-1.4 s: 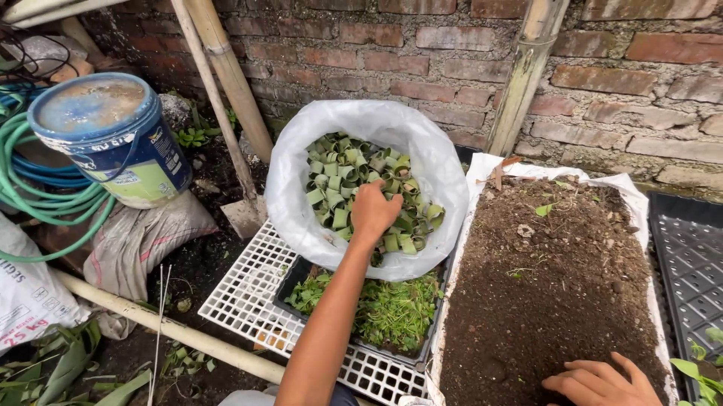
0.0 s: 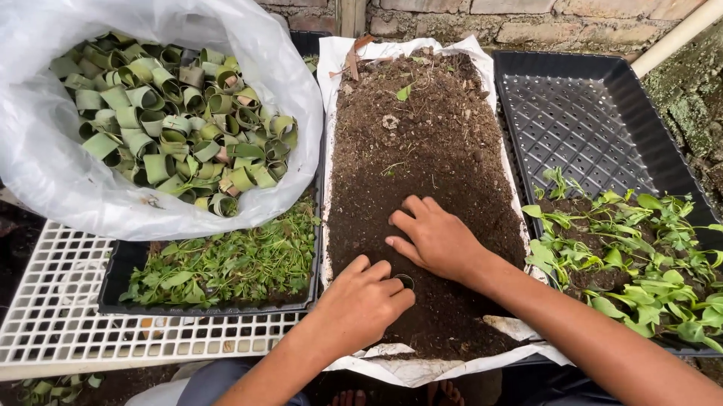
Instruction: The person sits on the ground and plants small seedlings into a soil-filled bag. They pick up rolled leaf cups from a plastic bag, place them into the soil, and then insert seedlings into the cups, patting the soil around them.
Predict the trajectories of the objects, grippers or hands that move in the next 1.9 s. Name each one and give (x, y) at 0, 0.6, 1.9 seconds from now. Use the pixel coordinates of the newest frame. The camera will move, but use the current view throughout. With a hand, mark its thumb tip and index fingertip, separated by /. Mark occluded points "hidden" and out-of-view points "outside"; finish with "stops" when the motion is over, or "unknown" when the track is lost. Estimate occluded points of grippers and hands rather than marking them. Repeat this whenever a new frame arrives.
left hand: (388, 298)/(391, 308) (382, 282)/(391, 280) (371, 275)/(381, 260)
right hand: (389, 240)/(396, 226) (434, 192)/(423, 178) (377, 230)/(382, 204)

